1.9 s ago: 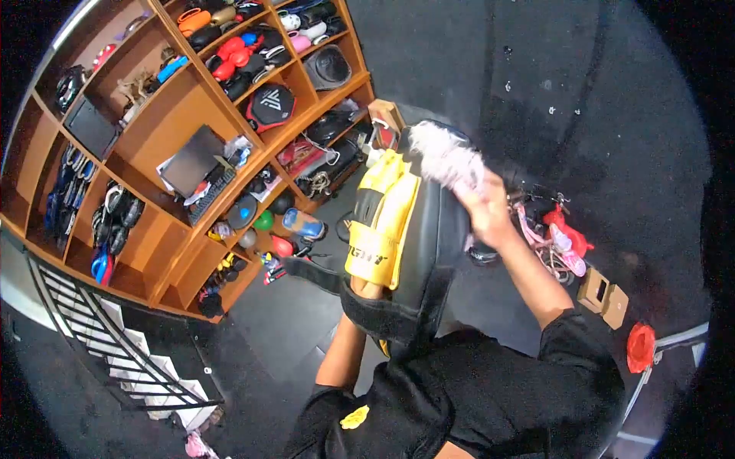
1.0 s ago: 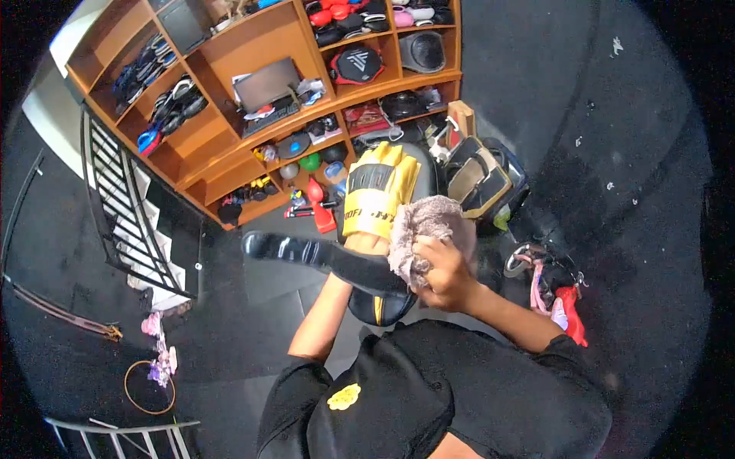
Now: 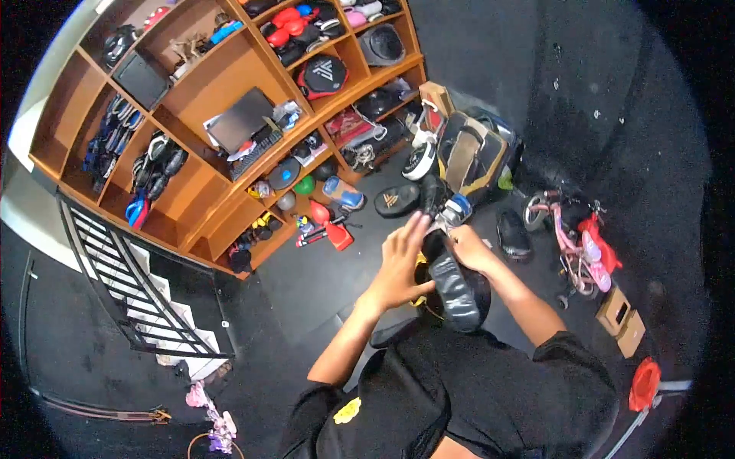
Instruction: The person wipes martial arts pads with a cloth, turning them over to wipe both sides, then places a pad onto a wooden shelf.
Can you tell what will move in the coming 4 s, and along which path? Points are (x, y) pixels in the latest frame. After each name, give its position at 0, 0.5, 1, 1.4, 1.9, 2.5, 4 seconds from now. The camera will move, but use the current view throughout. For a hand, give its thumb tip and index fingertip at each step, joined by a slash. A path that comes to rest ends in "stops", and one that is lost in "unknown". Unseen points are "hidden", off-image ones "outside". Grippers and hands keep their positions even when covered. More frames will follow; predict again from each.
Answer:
black and yellow focus mitt: (454, 289) (436, 301) (500, 251) (528, 217) (534, 201) (503, 187) (457, 256)
pale pink cloth: (440, 226) (440, 245) (494, 113) (491, 146) (490, 144) (492, 240) (503, 200)
left hand: (437, 276)/(425, 221) (369, 205)/(421, 178) (457, 150)/(477, 135) (436, 95)/(437, 57) (460, 29)/outside (298, 71)/outside (458, 218)/(443, 213)
right hand: (443, 245)/(440, 246) (427, 266)/(428, 264) (506, 162)/(502, 155) (511, 201)/(504, 187) (514, 198)/(512, 191) (488, 223)/(475, 221) (466, 177)/(450, 173)

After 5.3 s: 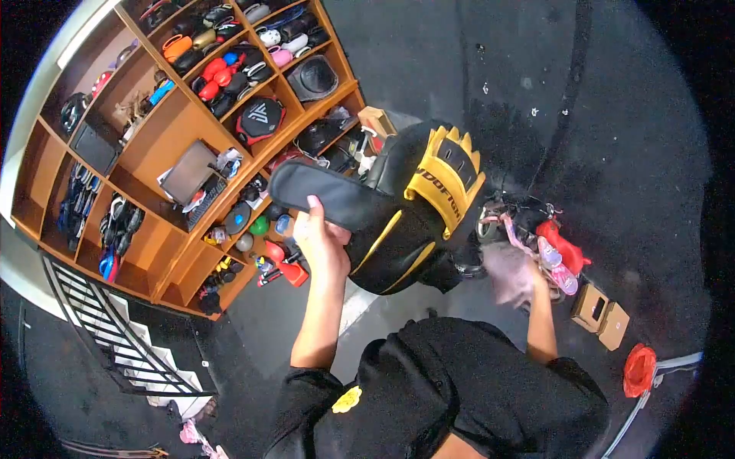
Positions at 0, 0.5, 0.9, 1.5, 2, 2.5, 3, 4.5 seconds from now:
black and yellow focus mitt: (416, 207) (419, 218) (333, 247) (252, 264) (257, 239) (304, 253) (349, 242) (264, 276)
pale pink cloth: (508, 273) (477, 257) (399, 280) (344, 222) (310, 311) (378, 284) (445, 267) (271, 287)
left hand: (310, 196)/(323, 200) (333, 231)/(314, 217) (279, 282)/(300, 274) (236, 315)/(252, 293) (253, 295)/(261, 277) (316, 315)/(307, 289) (377, 320)/(354, 286) (283, 325)/(265, 301)
right hand: (522, 261)/(516, 254) (460, 270)/(461, 268) (374, 257)/(375, 251) (369, 222)/(371, 206) (285, 326)/(278, 317) (313, 285)/(321, 278) (343, 300)/(346, 238) (263, 245)/(251, 223)

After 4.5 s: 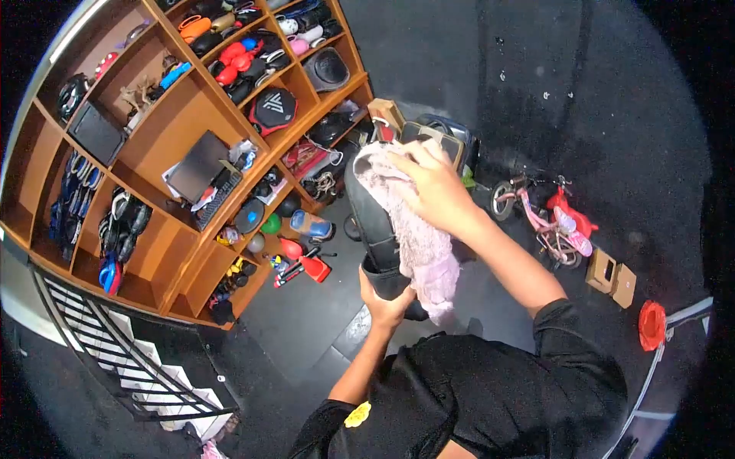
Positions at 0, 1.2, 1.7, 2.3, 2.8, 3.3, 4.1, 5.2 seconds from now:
black and yellow focus mitt: (381, 229) (430, 247) (490, 229) (488, 204) (471, 187) (439, 191) (329, 232) (417, 235)
pale pink cloth: (416, 229) (510, 222) (512, 164) (525, 164) (532, 181) (483, 157) (391, 180) (460, 174)
left hand: (409, 282)/(382, 259) (421, 311)/(401, 273) (468, 282)/(446, 245) (465, 254)/(446, 228) (446, 236)/(440, 215) (420, 249)/(398, 218) (323, 283)/(302, 259) (377, 295)/(358, 260)
right hand: (404, 183)/(393, 158) (565, 131)/(558, 110) (507, 145)/(494, 136) (527, 162)/(523, 153) (541, 188)/(532, 185) (493, 180)/(489, 165) (394, 183)/(399, 164) (457, 155)/(449, 131)

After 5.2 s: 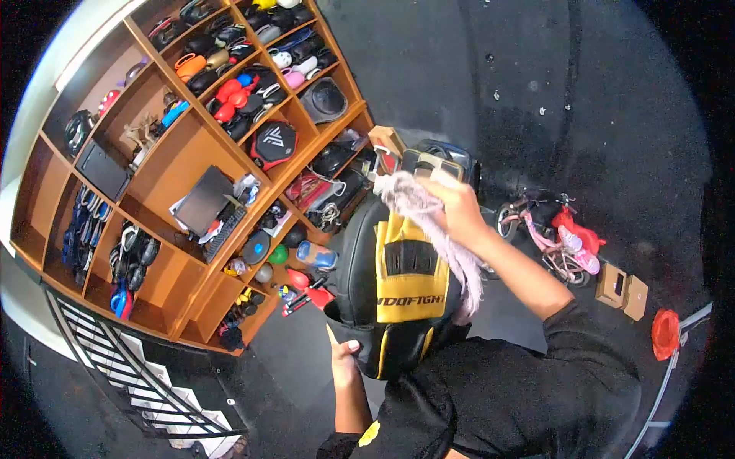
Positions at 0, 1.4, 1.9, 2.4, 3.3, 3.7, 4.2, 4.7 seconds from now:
black and yellow focus mitt: (396, 281) (424, 281) (396, 268) (403, 255) (421, 225) (457, 213) (420, 218) (372, 256)
pale pink cloth: (431, 224) (479, 270) (450, 280) (456, 279) (469, 279) (508, 249) (504, 194) (426, 241)
left hand: (354, 341)/(340, 305) (384, 338)/(386, 307) (203, 342)/(166, 322) unknown
right hand: (428, 203)/(417, 180) (465, 260)/(454, 253) (435, 271)/(429, 263) unknown

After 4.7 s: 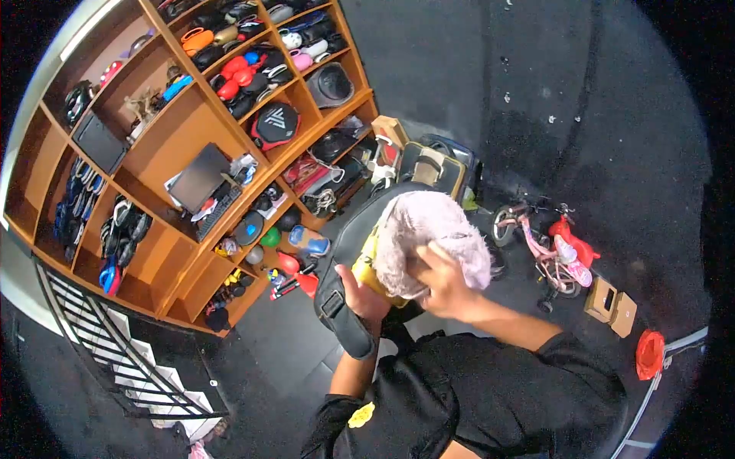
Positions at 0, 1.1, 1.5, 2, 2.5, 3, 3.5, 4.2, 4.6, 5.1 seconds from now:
black and yellow focus mitt: (370, 250) (292, 297) (338, 304) (431, 283) (456, 272) (412, 243) (346, 284) (298, 285) (284, 288) (360, 287)
pale pink cloth: (427, 239) (321, 303) (387, 299) (503, 273) (510, 254) (467, 287) (378, 248) (365, 287) (325, 268) (417, 256)
left hand: (335, 267)/(383, 238) (350, 348)/(350, 314) (389, 357)/(404, 317) (411, 289)/(452, 276) (427, 255)/(476, 238) (341, 267)/(390, 223) (294, 307)/(342, 275) (279, 314)/(298, 287) (328, 324)/(325, 296) (377, 293)/(389, 275)
right hand: (417, 287)/(407, 268) (333, 331)/(314, 309) (378, 327)/(366, 302) (453, 294)/(463, 273) (471, 282)/(485, 257) (466, 283)/(459, 267) (375, 243)/(366, 225) (368, 289)/(359, 270) (332, 296)/(331, 278) (407, 263)/(401, 246)

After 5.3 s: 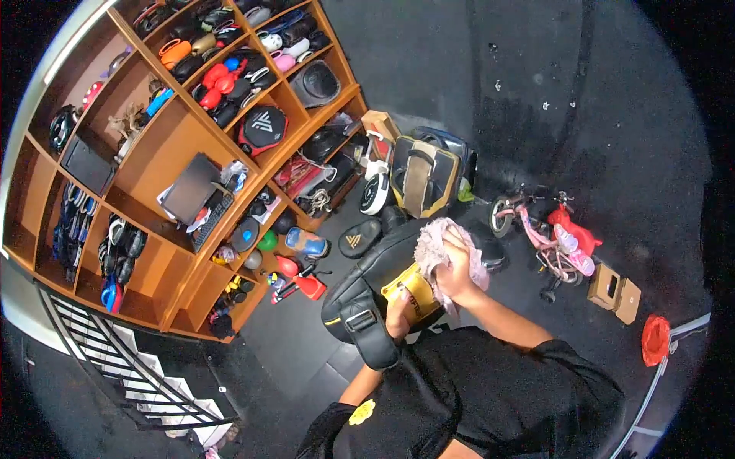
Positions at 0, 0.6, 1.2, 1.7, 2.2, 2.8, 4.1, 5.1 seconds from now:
black and yellow focus mitt: (385, 287) (406, 239) (353, 274) (331, 295) (302, 304) (314, 322) (360, 304) (446, 285)
pale pink cloth: (444, 255) (462, 236) (411, 250) (398, 283) (356, 275) (376, 289) (426, 277) (503, 248)
left hand: (393, 291)/(407, 274) (386, 248)/(412, 220) (413, 290)/(400, 262) (376, 313)/(376, 287) (357, 341)/(359, 318) (336, 334)/(348, 310) (405, 311)/(416, 296) (467, 276)/(481, 266)
right hand: (435, 259)/(427, 244) (456, 280)/(448, 264) (419, 261)/(404, 242) (407, 270)/(398, 250) (350, 306)/(344, 289) (383, 257)/(365, 260) (406, 286)/(404, 278) (492, 261)/(487, 256)

